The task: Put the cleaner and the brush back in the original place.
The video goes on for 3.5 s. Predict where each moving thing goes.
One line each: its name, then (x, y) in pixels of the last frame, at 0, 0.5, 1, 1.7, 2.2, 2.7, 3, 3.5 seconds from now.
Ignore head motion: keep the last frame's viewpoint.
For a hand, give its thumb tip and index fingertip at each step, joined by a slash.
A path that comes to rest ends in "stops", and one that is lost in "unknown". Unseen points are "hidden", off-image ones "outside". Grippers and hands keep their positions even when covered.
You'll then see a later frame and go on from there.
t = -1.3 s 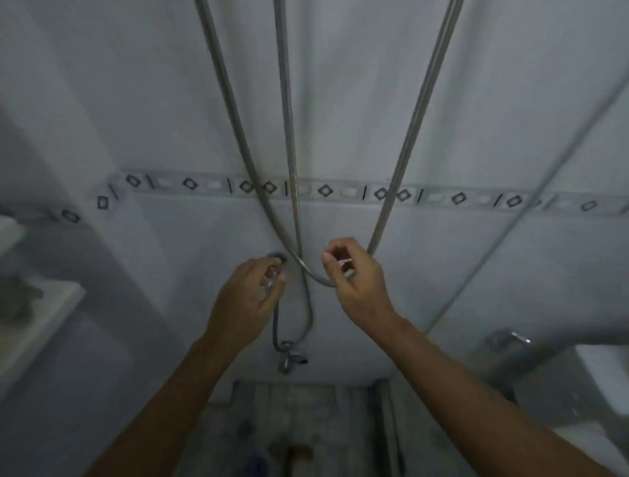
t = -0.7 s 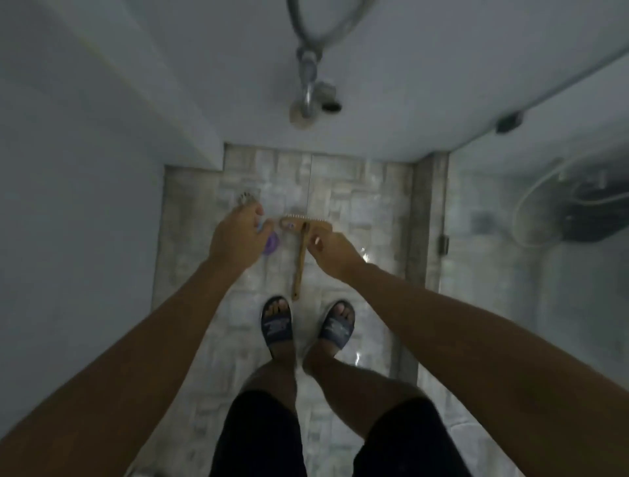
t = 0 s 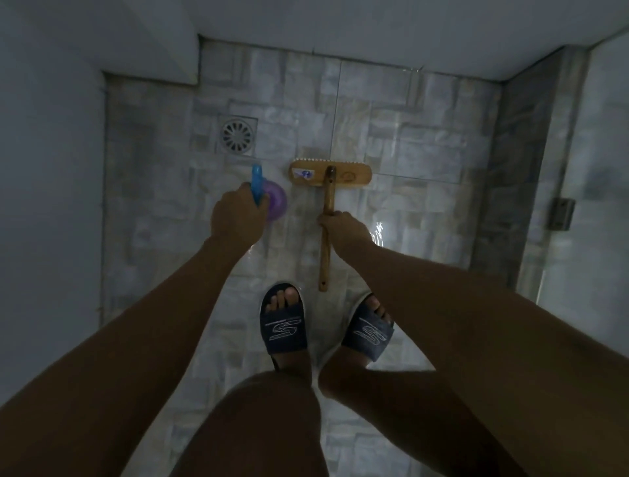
wooden long-handled scrub brush: (329, 194) (356, 36) hidden hidden hidden hidden hidden hidden
left hand: (265, 192)/(253, 198) (173, 95)/(184, 142) unknown
right hand: (320, 227)/(321, 229) (365, 128)/(348, 110) unknown

